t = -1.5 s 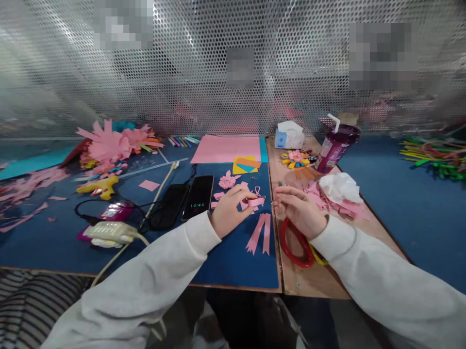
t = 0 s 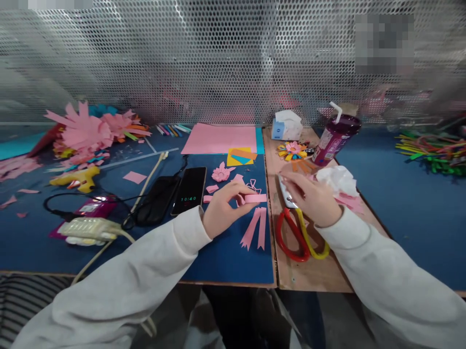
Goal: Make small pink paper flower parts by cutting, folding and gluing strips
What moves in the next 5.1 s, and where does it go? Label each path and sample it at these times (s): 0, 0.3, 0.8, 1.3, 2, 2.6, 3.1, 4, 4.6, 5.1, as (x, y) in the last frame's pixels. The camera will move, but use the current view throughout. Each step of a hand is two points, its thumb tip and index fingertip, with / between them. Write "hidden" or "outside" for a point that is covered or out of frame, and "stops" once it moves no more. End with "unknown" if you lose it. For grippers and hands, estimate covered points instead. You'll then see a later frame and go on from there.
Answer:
short folded pink paper piece: (256, 199) (259, 201) (262, 208) (264, 210) (257, 198) (252, 199) (216, 219) stops
left hand: (254, 203)/(256, 197) (262, 207)/(258, 205) (267, 215)/(266, 211) (267, 221)/(269, 204) (258, 215)/(258, 192) (250, 203)/(250, 197) (213, 222)/(218, 217) (214, 194)/(208, 190) (231, 198)/(231, 188) (235, 195)/(238, 192)
right hand: (287, 182)/(279, 178) (274, 203)/(267, 196) (273, 208)/(268, 210) (279, 204)/(276, 209) (267, 192)/(269, 198) (260, 196)/(261, 200) (266, 194)/(259, 194) (249, 189)/(243, 188) (240, 203)/(235, 196) (242, 195)/(237, 192)

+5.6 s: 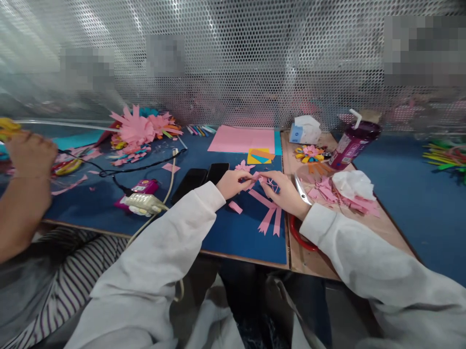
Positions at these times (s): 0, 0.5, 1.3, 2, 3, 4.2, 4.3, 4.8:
pink paper strip: (255, 177) (260, 180) (257, 182) (258, 182) (259, 186) stops
left hand: (255, 181)/(256, 181) (256, 181)/(262, 179) (258, 182)/(260, 179) (260, 184)/(260, 180) (262, 188)/(263, 182) (262, 193)/(264, 189) stops
right hand: (262, 184)/(257, 175) (259, 186)/(256, 176) (256, 192)/(255, 175) (258, 191)/(257, 177) (260, 196)/(258, 180) (259, 198)/(258, 184) (260, 197)/(258, 183) (257, 206)/(257, 180)

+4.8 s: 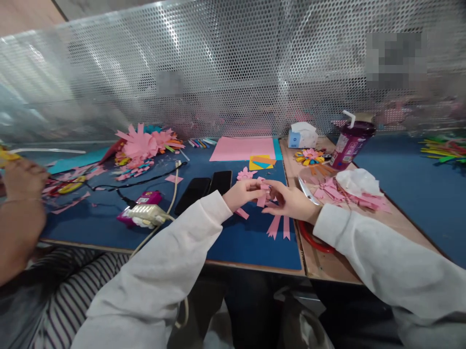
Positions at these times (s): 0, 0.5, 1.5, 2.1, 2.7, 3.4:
left hand: (270, 193)/(269, 189) (270, 189)/(269, 184) (272, 187)/(273, 193) (271, 185)/(274, 195) (270, 187)/(271, 188) (267, 185)/(267, 192)
right hand: (263, 210)/(261, 183) (264, 203)/(263, 182) (270, 195)/(264, 188) (271, 193)/(267, 194) (270, 192)/(266, 189) (268, 197)/(265, 189)

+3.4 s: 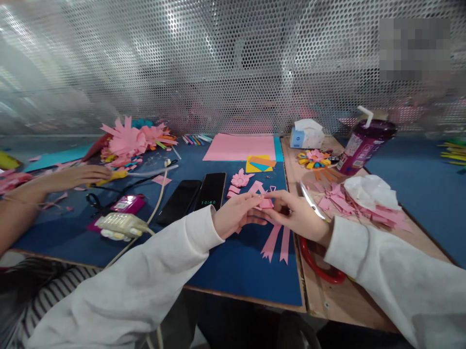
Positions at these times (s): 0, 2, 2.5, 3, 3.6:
yellow hot glue gun: (114, 175) (114, 175) (114, 175) (170, 157) (234, 135)
pink paper strip: (266, 204) hidden hidden hidden (229, 94)
right hand: (267, 209)/(263, 198) (268, 214)/(259, 211) (268, 215)/(259, 214) (267, 217)/(259, 215) (270, 207)/(259, 205)

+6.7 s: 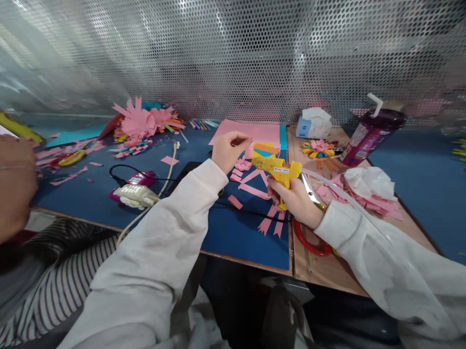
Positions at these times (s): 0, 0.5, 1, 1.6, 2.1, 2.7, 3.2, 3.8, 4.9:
yellow hot glue gun: (277, 170) (277, 169) (278, 169) (278, 169) (276, 168) (285, 163) (281, 166) (277, 169) (302, 156)
left hand: (252, 140)/(252, 141) (250, 139)/(250, 140) (248, 140)/(248, 140) (246, 139)/(245, 142) (246, 139)/(245, 143) (246, 147)/(244, 148) (246, 148)/(245, 148) (246, 142)/(244, 145) (251, 142)/(250, 146)
right hand: (266, 178)/(271, 195) (267, 179)/(273, 197) (268, 179)/(273, 195) (268, 178)/(275, 197) (268, 179)/(273, 194) (274, 171)/(271, 179) (270, 176)/(267, 184) (267, 178)/(267, 188) (300, 159)/(285, 170)

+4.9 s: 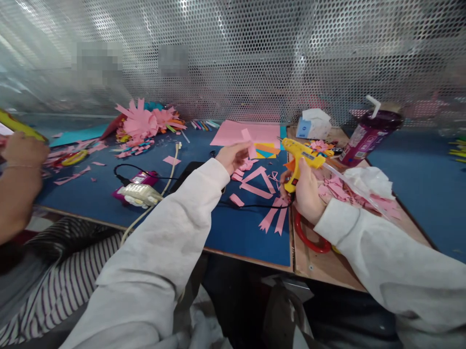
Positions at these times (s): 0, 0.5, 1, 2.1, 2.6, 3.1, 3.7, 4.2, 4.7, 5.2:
yellow hot glue gun: (302, 156) (288, 149) (275, 143) hidden hidden (137, 153) stops
pink paper strip: (249, 143) (286, 184) (275, 172) (281, 168) (280, 167) (278, 168) (269, 169) (270, 170) (275, 173) (276, 173)
left hand: (252, 142)/(251, 146) (293, 180)/(282, 181) (280, 167)/(277, 168) unknown

